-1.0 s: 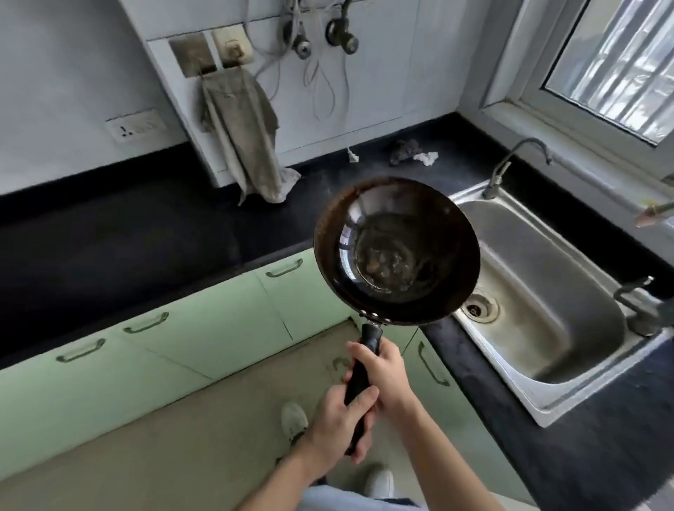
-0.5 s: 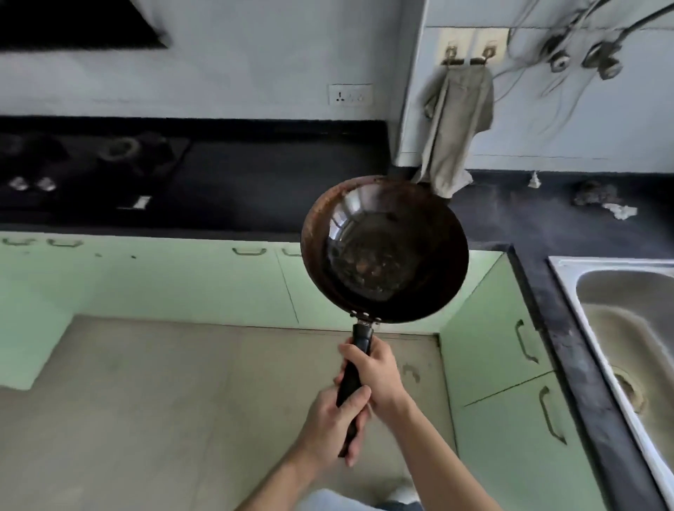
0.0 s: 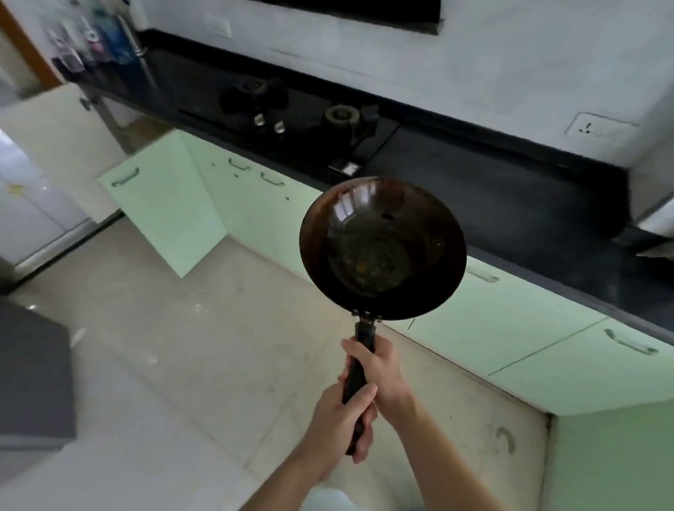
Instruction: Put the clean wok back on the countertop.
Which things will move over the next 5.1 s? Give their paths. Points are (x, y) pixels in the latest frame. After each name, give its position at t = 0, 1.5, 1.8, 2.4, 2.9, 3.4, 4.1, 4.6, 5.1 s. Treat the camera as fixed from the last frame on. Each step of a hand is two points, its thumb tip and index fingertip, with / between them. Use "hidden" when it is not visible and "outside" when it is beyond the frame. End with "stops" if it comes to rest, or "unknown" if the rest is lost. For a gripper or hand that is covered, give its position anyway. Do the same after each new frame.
dark wok with black handle: (382, 250) outside outside outside outside (61, 37) (120, 32) (136, 29) (146, 33)
left hand: (376, 389)/(367, 420) (64, 216)/(72, 225) outside outside outside (32, 74)/(28, 86) (76, 60)/(77, 66) (93, 53)/(90, 61) (106, 55)/(101, 61)
right hand: (343, 348)/(348, 356) (32, 225)/(37, 224) outside outside outside (42, 84)/(46, 87) (89, 63)/(96, 73) (111, 62)/(112, 64) (121, 63)/(122, 66)

